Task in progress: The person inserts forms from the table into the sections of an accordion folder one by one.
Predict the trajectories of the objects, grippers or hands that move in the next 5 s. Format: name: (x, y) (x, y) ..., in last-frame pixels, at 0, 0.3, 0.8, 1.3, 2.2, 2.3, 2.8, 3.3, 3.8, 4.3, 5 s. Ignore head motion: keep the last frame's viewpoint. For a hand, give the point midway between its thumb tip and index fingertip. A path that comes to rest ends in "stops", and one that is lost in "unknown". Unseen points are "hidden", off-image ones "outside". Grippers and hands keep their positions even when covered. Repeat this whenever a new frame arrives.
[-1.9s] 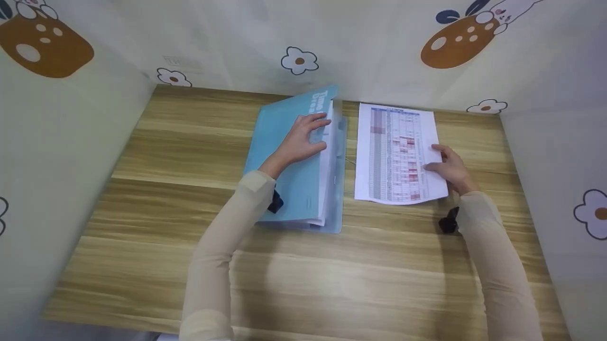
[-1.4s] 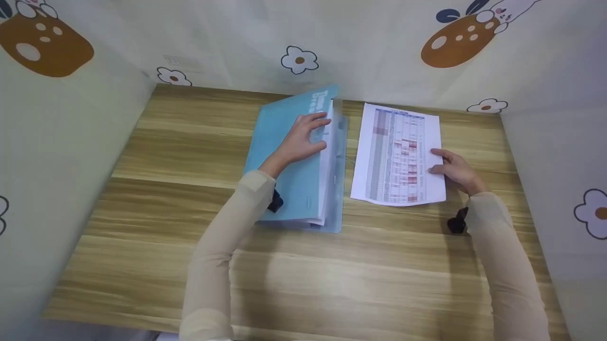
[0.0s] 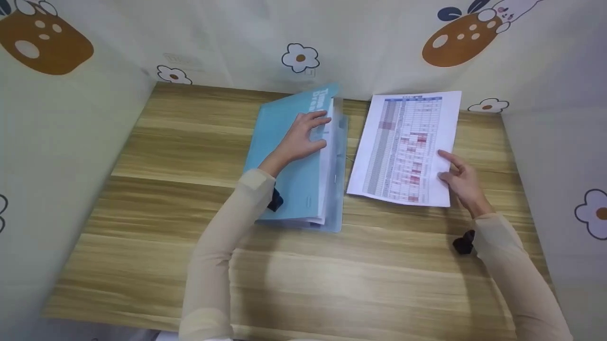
printed paper form: (406, 149) (406, 150) (406, 150) (399, 156) (387, 162) (385, 161) (375, 160) (364, 159) (358, 161) (354, 162) (354, 167)
right hand: (435, 166) (433, 169) (432, 168) (429, 176) (417, 178) (416, 178) (405, 175) (389, 172) (378, 175) (368, 173) (371, 192)

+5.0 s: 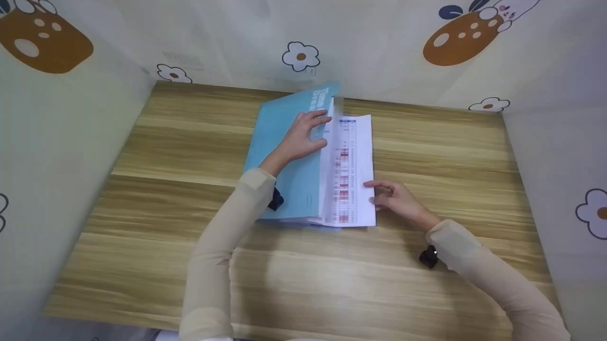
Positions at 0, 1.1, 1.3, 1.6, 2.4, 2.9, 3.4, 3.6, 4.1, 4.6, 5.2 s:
printed paper form: (348, 170) (343, 166) (342, 166) (340, 164) (338, 168) (335, 166) (334, 164) (334, 164) (332, 164) (330, 165) hidden
right hand: (364, 195) (350, 197) (347, 197) (345, 198) (336, 198) (332, 195) (332, 194) (331, 194) (333, 189) (329, 194) (325, 194)

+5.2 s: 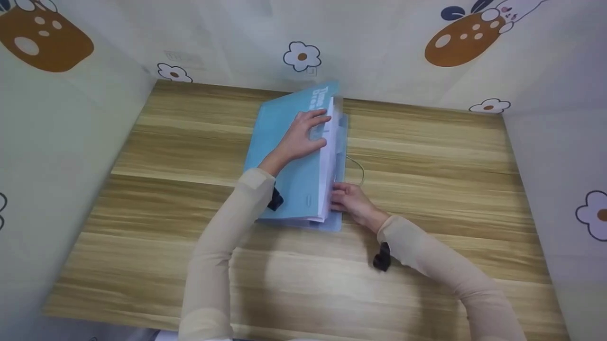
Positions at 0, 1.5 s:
right hand: (326, 194) (394, 154)

